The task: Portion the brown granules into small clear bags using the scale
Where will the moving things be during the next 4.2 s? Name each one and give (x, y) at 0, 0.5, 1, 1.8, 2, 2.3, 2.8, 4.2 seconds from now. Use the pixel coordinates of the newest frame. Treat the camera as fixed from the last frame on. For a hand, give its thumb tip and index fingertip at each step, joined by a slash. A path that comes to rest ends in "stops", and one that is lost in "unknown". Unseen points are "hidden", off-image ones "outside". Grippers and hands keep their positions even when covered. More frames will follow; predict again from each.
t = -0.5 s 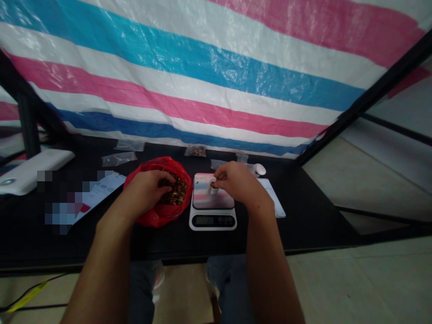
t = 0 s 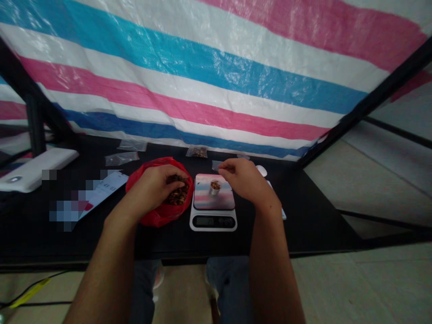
left hand: (182, 182)/(189, 181) (217, 182)/(223, 186) (214, 183)/(222, 189) (215, 183)/(229, 176) (220, 178)/(230, 173) (224, 175)/(228, 171) (223, 179)/(228, 176) (199, 175)/(194, 176)
right hand: (221, 170)/(215, 174) (225, 166)/(221, 165) (227, 167)/(223, 166) (230, 176)/(220, 177) (230, 177)/(222, 179) (225, 176)/(220, 179) (225, 182)/(222, 186) (225, 170)/(221, 172)

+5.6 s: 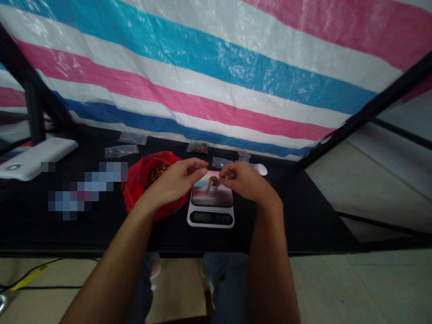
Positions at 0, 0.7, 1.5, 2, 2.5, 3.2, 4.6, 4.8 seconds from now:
small clear zip bag: (220, 163) (220, 163) (220, 163) (220, 163) (222, 163) (212, 148) (199, 183) (199, 184)
left hand: (209, 170)/(210, 167) (210, 173)/(213, 172) (213, 173)/(217, 173) (213, 173)/(217, 174) (211, 173)/(215, 173) (202, 159)/(197, 143) (199, 190)/(205, 173) (201, 192)/(207, 174)
right hand: (220, 180)/(218, 181) (219, 177)/(216, 176) (220, 172)/(216, 177) (236, 164)/(231, 163) (231, 169)/(228, 165) (232, 149)/(227, 151) (217, 190)/(215, 183) (216, 190)/(216, 183)

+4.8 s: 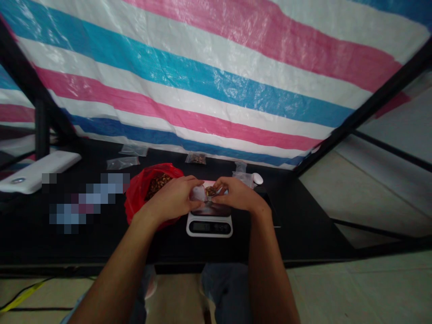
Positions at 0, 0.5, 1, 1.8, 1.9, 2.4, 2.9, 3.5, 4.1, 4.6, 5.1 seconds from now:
small clear measuring cup: (211, 194) (212, 191) (210, 185) (209, 182) (210, 183) (221, 187) (209, 188) (191, 188) hidden hidden hidden
small clear zip bag: (198, 193) (200, 192) (196, 187) (195, 187) (196, 188) (184, 174) (183, 178) (189, 171) (220, 168) (214, 171) (214, 171)
left hand: (200, 201)/(205, 184) (206, 201)/(211, 186) (206, 196)/(206, 167) (207, 197)/(209, 168) (204, 197)/(210, 168) (195, 173)/(193, 160) (191, 173)/(188, 175) (192, 170)/(193, 171) (170, 193)/(172, 187) (173, 198)/(176, 191) (182, 188)/(188, 188)
right hand: (215, 199)/(214, 193) (213, 198)/(210, 190) (211, 190)/(204, 180) (211, 183)/(208, 167) (214, 187)/(209, 170) (222, 192)/(218, 186) (195, 185)/(193, 176) (193, 186)/(196, 164) (221, 169)/(221, 165) (223, 173)/(223, 173) (224, 173)/(223, 176)

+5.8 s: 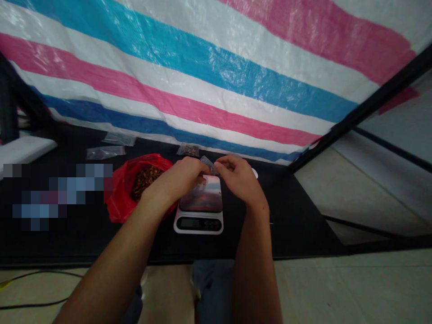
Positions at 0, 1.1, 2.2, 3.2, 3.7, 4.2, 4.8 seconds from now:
left hand: (203, 180)/(210, 181) (207, 170)/(216, 176) unknown
right hand: (214, 164)/(213, 166) (216, 163)/(213, 166) (161, 188)/(157, 185) (201, 172)/(198, 170) (199, 176)/(196, 171) (198, 176)/(196, 175) (164, 189)/(159, 187)

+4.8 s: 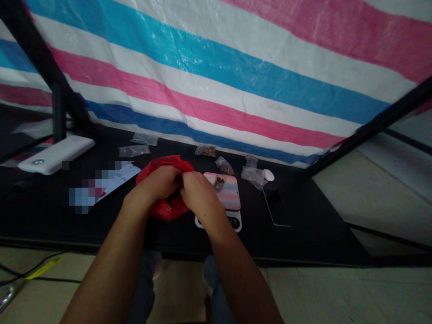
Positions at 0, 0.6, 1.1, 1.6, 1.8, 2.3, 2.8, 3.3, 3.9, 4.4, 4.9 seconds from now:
left hand: (179, 183)/(186, 185) (173, 183)/(180, 186) (174, 183)/(181, 187) (175, 183)/(184, 184) (174, 183)/(185, 184) (179, 186)/(187, 187) (179, 187)/(187, 190) (203, 173)/(208, 173) (224, 174)/(227, 177) (219, 173)/(229, 174) (219, 172)/(229, 173)
right hand: (186, 186)/(181, 184) (188, 180)/(183, 183) (182, 179)/(177, 183) (224, 171)/(221, 168) (221, 176)/(217, 176) (220, 177)/(217, 177) (221, 177)/(217, 170) (232, 169)/(223, 165) (249, 189)/(243, 188) (228, 176)/(224, 173) (225, 179)/(222, 175)

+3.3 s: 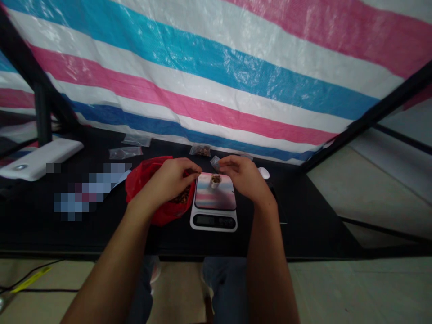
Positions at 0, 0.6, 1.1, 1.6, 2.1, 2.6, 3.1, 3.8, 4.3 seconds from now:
left hand: (197, 174)/(202, 174) (219, 174)/(222, 177) (213, 174)/(224, 174) (214, 173)/(223, 173) (192, 170)/(201, 167) (194, 177)/(196, 178) (193, 173)/(192, 178) (217, 174)/(219, 174) (210, 174)/(210, 164)
right hand: (226, 168)/(217, 165) (244, 188)/(239, 187) (222, 176)/(218, 173) (219, 179)/(216, 175) (221, 169)/(218, 175) (219, 158)/(213, 177) (218, 157)/(208, 176) (224, 160)/(214, 178) (219, 176)/(215, 179)

